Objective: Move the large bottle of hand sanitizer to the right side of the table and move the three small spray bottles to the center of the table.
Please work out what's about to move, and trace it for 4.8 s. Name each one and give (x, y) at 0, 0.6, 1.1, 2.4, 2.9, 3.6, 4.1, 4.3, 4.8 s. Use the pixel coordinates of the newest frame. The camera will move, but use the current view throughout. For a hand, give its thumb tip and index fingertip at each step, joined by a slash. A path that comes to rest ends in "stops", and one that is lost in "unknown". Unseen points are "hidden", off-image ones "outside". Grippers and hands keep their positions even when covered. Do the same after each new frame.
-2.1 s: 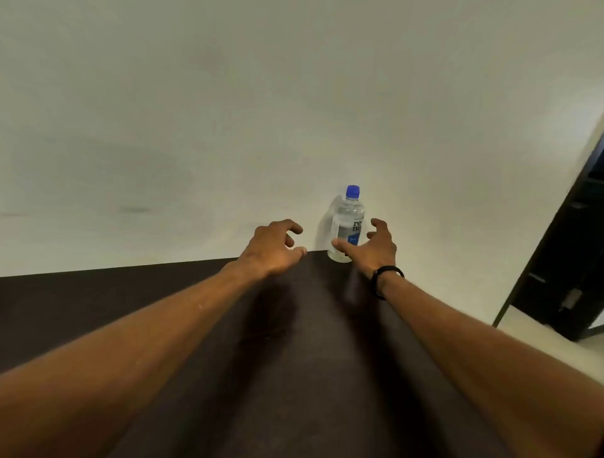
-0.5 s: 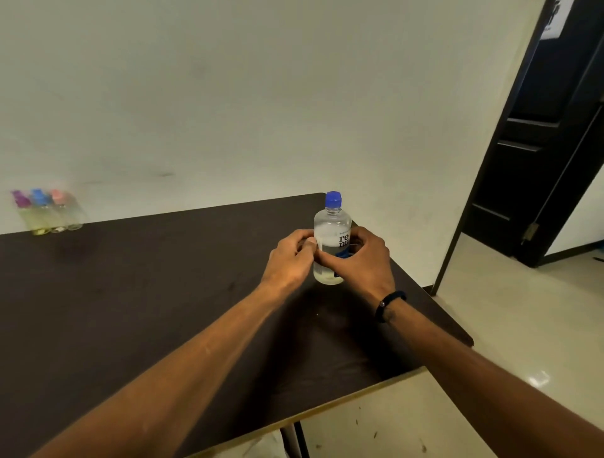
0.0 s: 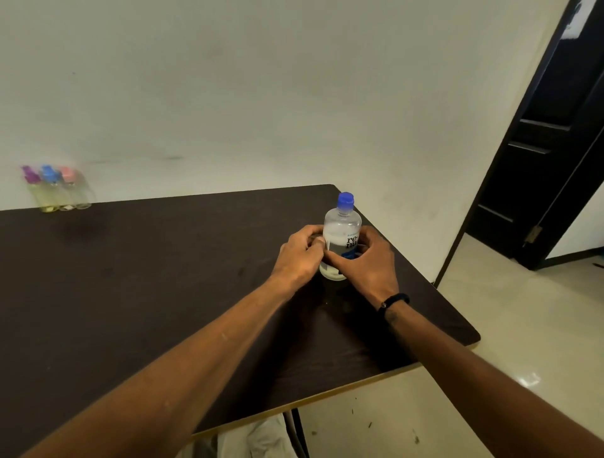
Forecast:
large clear hand sanitizer bottle: (341, 240) (276, 275) stops
dark blue bottle cap: (345, 200) (323, 217) stops
small clear spray bottle (pink top): (78, 194) (78, 194) (78, 194) (101, 198) (155, 263) (171, 280) (130, 269) stops
pink spray nozzle: (68, 175) (68, 175) (68, 175) (93, 175) (149, 232) (163, 253) (118, 242) stops
small yellow spray bottle (purple top): (42, 196) (42, 196) (42, 196) (34, 209) (125, 280) (131, 284) (116, 272) stops
purple spray nozzle: (30, 175) (30, 175) (30, 175) (21, 184) (119, 244) (125, 252) stops
left hand: (318, 237)/(325, 225) (230, 240)/(234, 227) (52, 219)/(52, 213) (47, 212)/(27, 202) (136, 286)/(119, 262) (143, 295)/(122, 269) (7, 262)/(4, 249) (11, 255)/(5, 249) (63, 198)/(42, 200)
right hand: (320, 252)/(347, 227) (275, 291)/(295, 276) (108, 238)/(122, 227) (95, 206)/(113, 191) (144, 272)/(170, 242) (164, 297)/(189, 265) (25, 280)/(15, 275) (45, 268)/(34, 262) (49, 249)/(47, 242)

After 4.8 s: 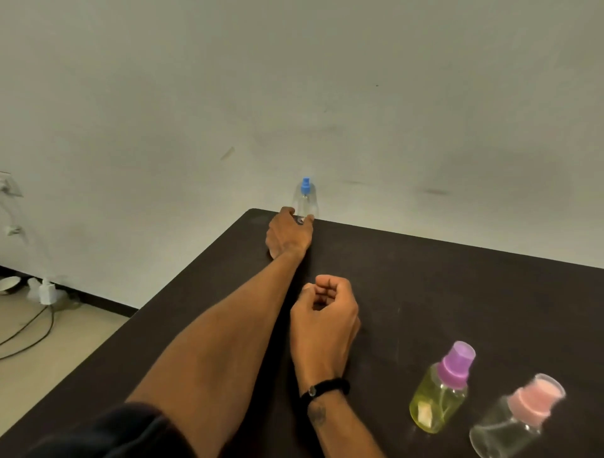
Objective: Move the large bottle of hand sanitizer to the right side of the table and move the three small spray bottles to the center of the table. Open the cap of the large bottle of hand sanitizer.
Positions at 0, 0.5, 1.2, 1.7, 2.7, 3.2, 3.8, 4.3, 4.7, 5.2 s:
small clear spray bottle with blue nozzle: (305, 200) (307, 219) outside (370, 378) stops
left hand: (311, 213)/(292, 210) (315, 209)/(300, 212) (390, 421)/(373, 384) outside/(334, 406) outside outside outside outside outside outside
right hand: (312, 284)/(317, 278) (316, 286)/(321, 278) outside/(426, 445) outside outside outside outside outside outside outside

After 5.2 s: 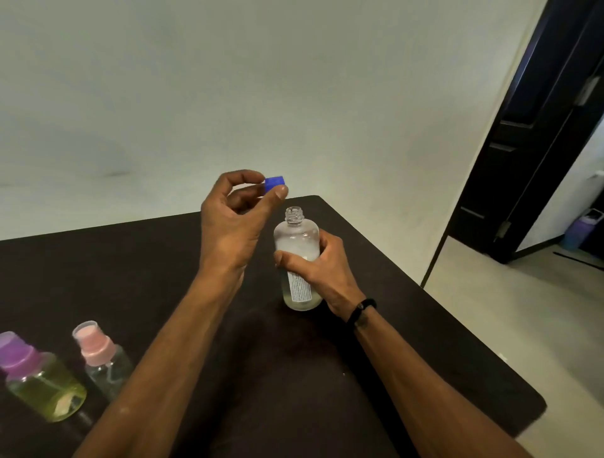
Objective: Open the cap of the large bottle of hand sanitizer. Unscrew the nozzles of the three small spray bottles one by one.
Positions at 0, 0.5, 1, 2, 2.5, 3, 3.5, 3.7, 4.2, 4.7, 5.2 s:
dark blue bottle cap: (274, 184) (259, 268) (264, 268) stops
small clear spray bottle (pink top): (110, 373) (110, 373) (110, 373) (117, 373) (210, 296) (211, 299) (206, 299) (207, 298) (210, 294) stops
pink spray nozzle: (94, 343) (94, 343) (94, 343) (111, 340) (199, 250) (190, 257) (183, 260) (185, 261) (191, 254) stops
left hand: (281, 186)/(261, 175) (270, 268)/(263, 254) (261, 300)/(253, 267) (27, 442)/outside (169, 266)/(170, 251) (188, 268)/(217, 256) (183, 272)/(208, 263) (190, 271)/(208, 263) (172, 266)/(213, 258) (174, 264)/(197, 255) (182, 267)/(211, 262)
right hand: (277, 258)/(287, 236) (280, 249)/(293, 231) (281, 255)/(306, 225) (97, 399)/(115, 347) (209, 275)/(183, 279) (203, 279)/(172, 297) (198, 288)/(173, 299) (197, 291)/(179, 296) (198, 283)/(177, 288) (204, 280)/(183, 284) (203, 281)/(182, 286)

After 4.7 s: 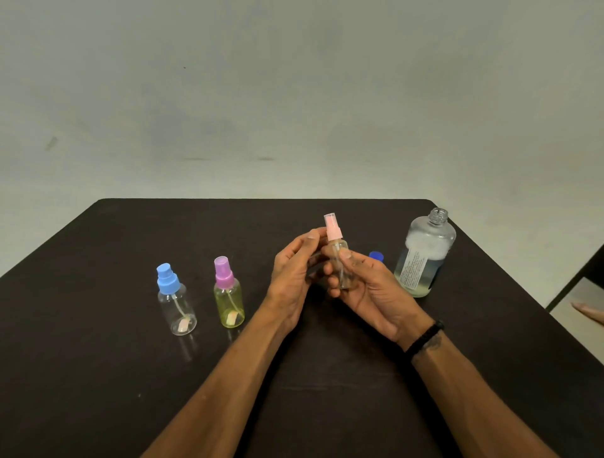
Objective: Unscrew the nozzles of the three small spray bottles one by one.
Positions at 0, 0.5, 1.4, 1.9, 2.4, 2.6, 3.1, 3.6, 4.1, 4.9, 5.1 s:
pink spray nozzle: (333, 228) (330, 228) (324, 232) (329, 227) (320, 221) (318, 216) (305, 208) (296, 216) (288, 217) (300, 259) (300, 261)
left hand: (316, 235)/(332, 232) (321, 240)/(342, 240) (325, 232)/(332, 237) (332, 240)/(334, 238) (327, 237)/(321, 228) (328, 235)/(317, 226) (316, 224)/(309, 215) (309, 219)/(297, 206) (298, 213)/(284, 208) (306, 255)/(294, 252) (304, 260)/(293, 254)
right hand: (338, 253)/(317, 253) (337, 254)/(317, 255) (328, 262)/(318, 256) (331, 260)/(324, 250) (323, 271)/(324, 254) (322, 270)/(326, 251) (322, 274)/(327, 252) (328, 268)/(334, 247) (334, 263)/(346, 248) (321, 284)/(336, 259) (319, 288)/(336, 254)

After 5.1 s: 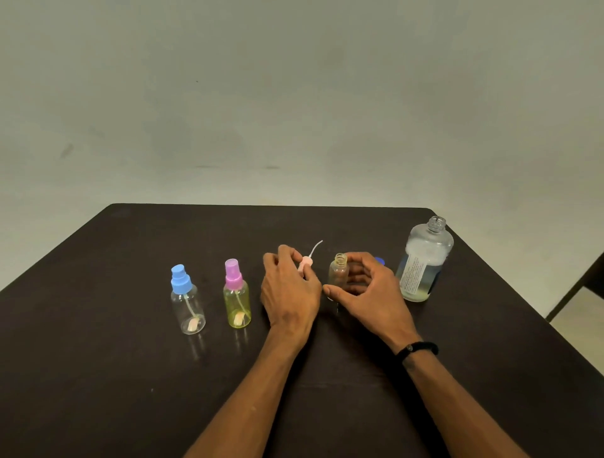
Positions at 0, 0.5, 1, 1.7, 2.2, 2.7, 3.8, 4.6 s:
small yellow spray bottle (purple top): (237, 304) (237, 304) (236, 305) (300, 306) (296, 311) (297, 309) stops
purple spray nozzle: (233, 274) (233, 274) (235, 272) (293, 264) (282, 268) (283, 269) (273, 271) (268, 269)
left hand: (308, 264)/(298, 258) (265, 331)/(259, 336) (234, 343)/(228, 353) (284, 265)/(303, 262) (285, 274)/(303, 266) (291, 277)/(294, 263) (292, 275)/(286, 254) (285, 269)/(283, 252)
right hand: (323, 291)/(339, 258) (322, 289)/(347, 293) (220, 310)/(238, 281) (299, 294)/(277, 288) (296, 299)/(273, 296) (295, 302)/(285, 283) (291, 303)/(288, 281) (288, 305)/(289, 283)

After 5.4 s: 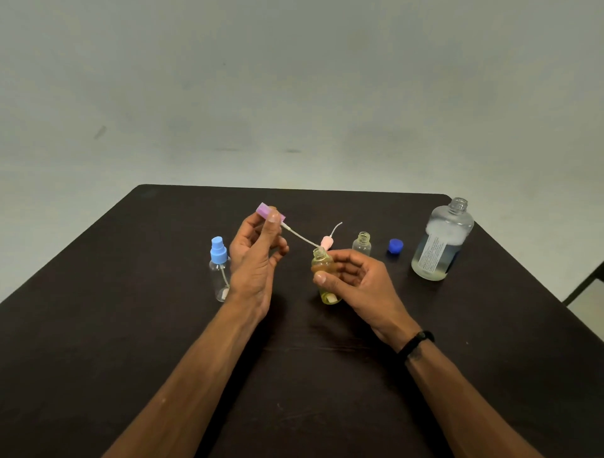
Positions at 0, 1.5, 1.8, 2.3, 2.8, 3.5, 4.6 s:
small yellow spray bottle (purple top): (326, 277) (321, 266) (302, 263) (270, 258) stops
purple spray nozzle: (270, 213) (294, 236) (262, 245) (262, 245) (262, 245) (262, 245) (221, 261)
small clear spray bottle with blue nozzle: (220, 269) (220, 269) (220, 269) (218, 266) (213, 259) (246, 285) (270, 264)
left hand: (277, 218)/(278, 214) (291, 244)/(286, 241) (269, 285)/(264, 282) (234, 267)/(209, 252) (231, 251)/(218, 251) (228, 261)/(249, 274) (237, 246)/(222, 238)
right hand: (318, 280)/(323, 259) (315, 272)/(329, 249) (292, 262)/(308, 245) (264, 263)/(283, 241) (281, 256)/(302, 250) (246, 300)/(249, 276) (270, 280)/(271, 262)

